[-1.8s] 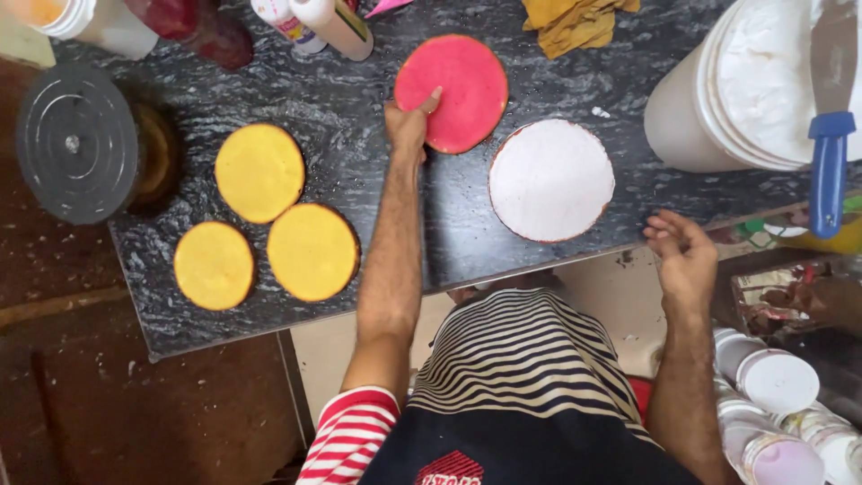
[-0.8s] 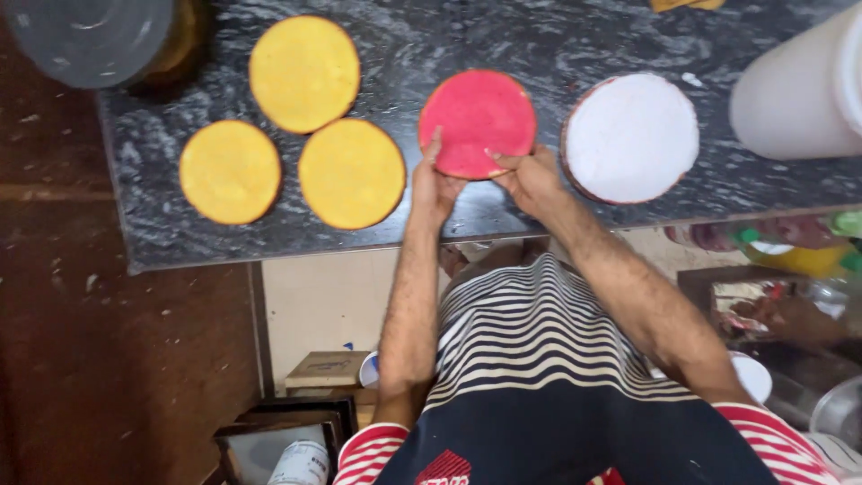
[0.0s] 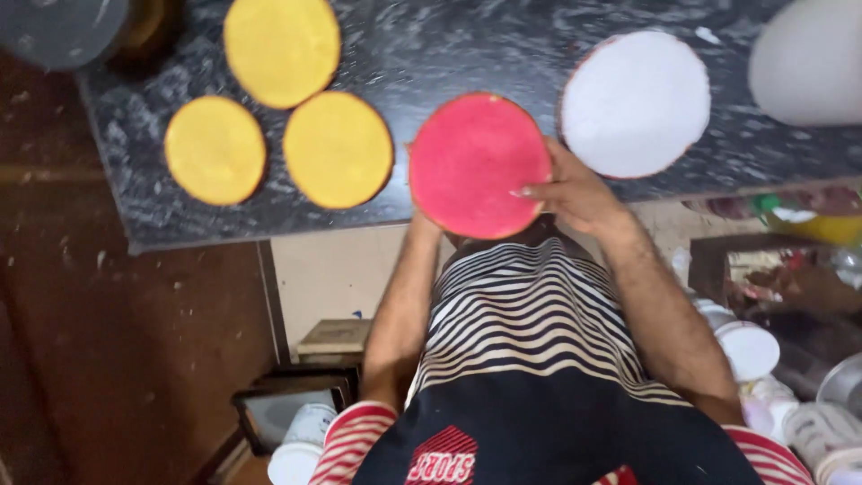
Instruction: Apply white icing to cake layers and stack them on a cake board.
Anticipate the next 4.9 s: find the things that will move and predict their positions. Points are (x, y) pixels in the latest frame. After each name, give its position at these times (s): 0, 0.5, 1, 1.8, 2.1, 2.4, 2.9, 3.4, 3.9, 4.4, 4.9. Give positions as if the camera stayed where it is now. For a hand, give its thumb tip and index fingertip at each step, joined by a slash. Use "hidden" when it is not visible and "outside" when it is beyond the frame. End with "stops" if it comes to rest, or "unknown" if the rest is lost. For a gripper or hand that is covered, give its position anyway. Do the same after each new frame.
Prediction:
pink cake layer: (480, 166) (613, 122) (659, 114) (648, 102) (653, 100) (650, 96) (648, 98) (643, 102) (639, 101) (634, 91) (570, 53)
left hand: (405, 150)/(449, 131) (511, 98)/(565, 79) (613, 92)/(612, 88) (627, 102)/(581, 59) (663, 120)/(616, 51) (695, 133)/(670, 61) (699, 135)/(697, 73) (529, 158)/(516, 134) (605, 105)/(582, 118) (592, 92)/(579, 99) (529, 50)/(486, 55)
right hand: (521, 192)/(516, 139) (657, 147)/(683, 103) (714, 110)/(740, 70) (730, 128)/(750, 108) (702, 120)/(732, 89) (709, 113)/(740, 74) (745, 95)/(756, 42) (735, 87)/(752, 39) (710, 90)/(697, 106) (679, 84)/(675, 88) (695, 66)/(709, 18)

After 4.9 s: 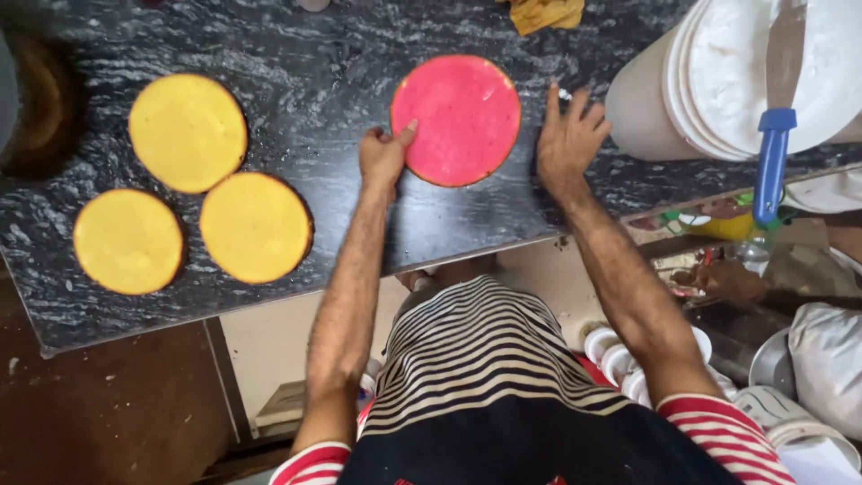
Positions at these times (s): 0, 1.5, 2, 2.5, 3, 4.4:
blue-handled icing spatula: (778, 115) (778, 115) (778, 115) (770, 76) outside (694, 303)
white icing bucket: (721, 81) (721, 81) (721, 81) (721, 81) (744, 82) (727, 132)
left hand: (415, 124)/(382, 128) (405, 105)/(393, 82) (399, 111)/(385, 89) (406, 110)/(368, 82) (688, 21)/(634, 28) (659, 154)/(654, 96)
right hand: (555, 126)/(556, 88) (492, 123)/(514, 82) (447, 162)/(462, 121) (785, 105)/(807, 88) outside (724, 358)/(702, 344)

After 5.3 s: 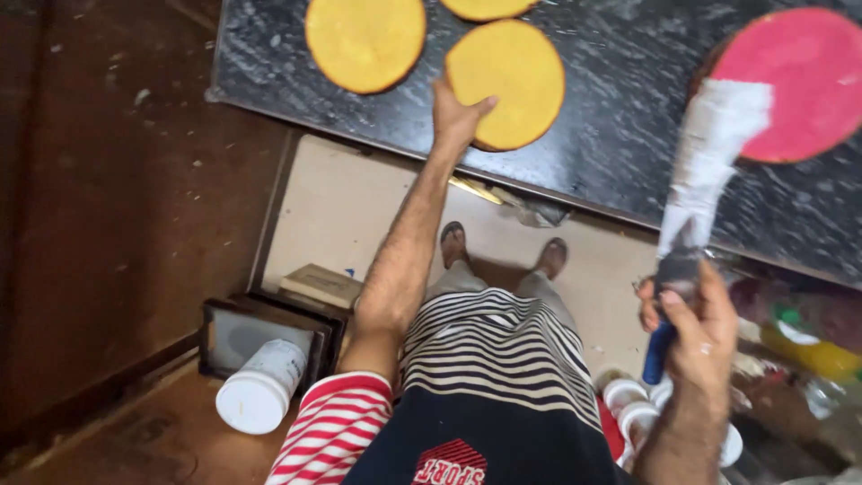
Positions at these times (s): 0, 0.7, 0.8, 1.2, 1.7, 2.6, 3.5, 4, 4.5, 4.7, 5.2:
yellow cake layer: (505, 84) (551, 104) stops
blue-handled icing spatula: (684, 242) (612, 158) (598, 150) (585, 150) (559, 142) (575, 213) (587, 172) (567, 197) (548, 168) (558, 197) outside
left hand: (496, 98)/(479, 71) (440, 172)/(412, 120) (445, 188)/(407, 126) (447, 177)/(405, 123) (446, 175)/(415, 137) (436, 163)/(416, 132) (440, 174)/(415, 137) (441, 168)/(423, 138) (444, 176)/(419, 137) (443, 175)/(418, 139) (437, 174)/(405, 149)
right hand: (668, 296)/(678, 259) (599, 215)/(603, 179) (599, 186)/(606, 152) (586, 199)/(583, 168) (565, 168)/(563, 144) (583, 247)/(577, 219) (605, 209)/(601, 188) (579, 228)/(576, 199) (560, 200)/(553, 168) (582, 228)/(571, 203) outside

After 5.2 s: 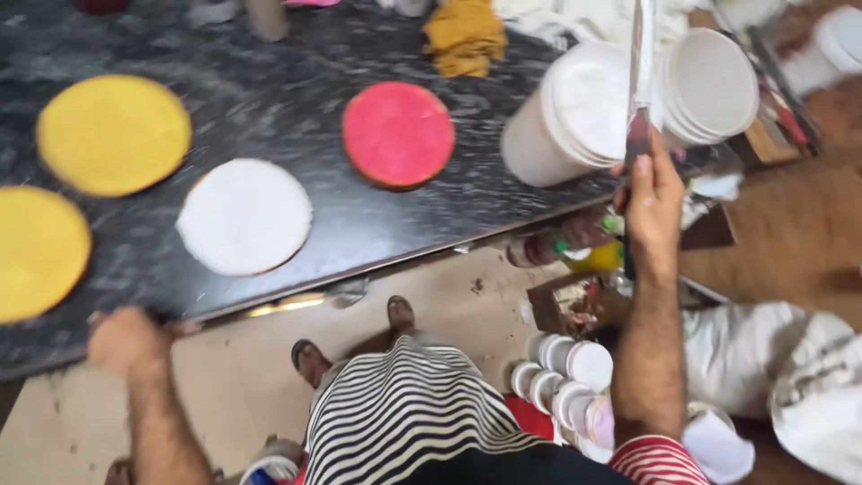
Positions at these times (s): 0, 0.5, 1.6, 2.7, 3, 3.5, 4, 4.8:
yellow cake layer: (30, 252) (30, 252) (30, 252) (30, 252) (30, 252) (26, 260) (29, 271) (1, 300)
blue-handled icing spatula: (640, 121) (667, 236) (664, 264) (611, 262) (514, 263) (212, 344) (95, 369) outside
white icing bucket: (572, 117) (572, 117) (562, 158) (547, 127) (503, 178) stops
left hand: (189, 330)/(136, 330) (186, 337)/(146, 323) (642, 159)/(616, 131) (527, 127)/(516, 142) (307, 246)/(299, 248) outside outside outside
right hand: (642, 157)/(644, 126) (666, 263)/(662, 230) (674, 289)/(666, 259) (622, 297)/(615, 256) (526, 291)/(518, 241) (229, 372)/(216, 354) (108, 403)/(103, 372) (29, 371)/(3, 346)

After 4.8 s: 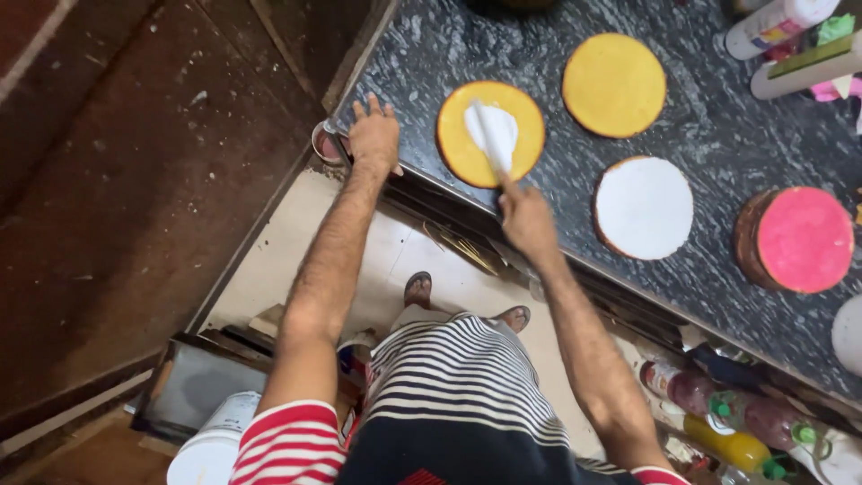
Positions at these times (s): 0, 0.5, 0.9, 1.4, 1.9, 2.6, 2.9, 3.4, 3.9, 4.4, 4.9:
blue-handled icing spatula: (501, 172) (552, 155) (470, 175) (561, 162) (541, 167) (553, 154) (468, 171) (578, 166) (541, 181) (515, 174) (501, 160)
right hand: (507, 198)/(506, 170) (547, 186)/(545, 150) (484, 202)/(480, 176) (553, 186)/(561, 165) (545, 190)/(547, 169) (548, 175)/(554, 151) (480, 193)/(473, 174) (567, 189)/(574, 168) (547, 212)/(549, 189) (522, 204)/(519, 181) (500, 182)/(503, 161)

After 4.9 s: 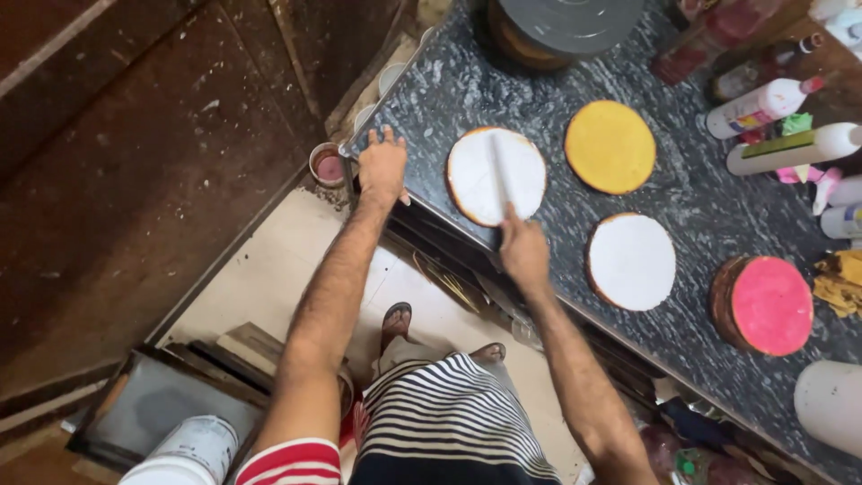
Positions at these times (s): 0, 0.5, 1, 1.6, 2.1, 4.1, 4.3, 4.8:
blue-handled icing spatula: (508, 202) (538, 217) (535, 198) (484, 235) (526, 278) hidden hidden hidden
left hand: (399, 201)/(400, 135) (400, 183)/(400, 145) (402, 156)/(399, 145) (405, 153)/(400, 141) (404, 154)/(401, 146) (451, 146)/(422, 139) (455, 138)/(427, 138) (455, 144)/(461, 149)
right hand: (505, 223)/(509, 204) (538, 240)/(543, 220) (534, 219)/(536, 196) (492, 253)/(489, 231) (529, 304)/(530, 280) unknown

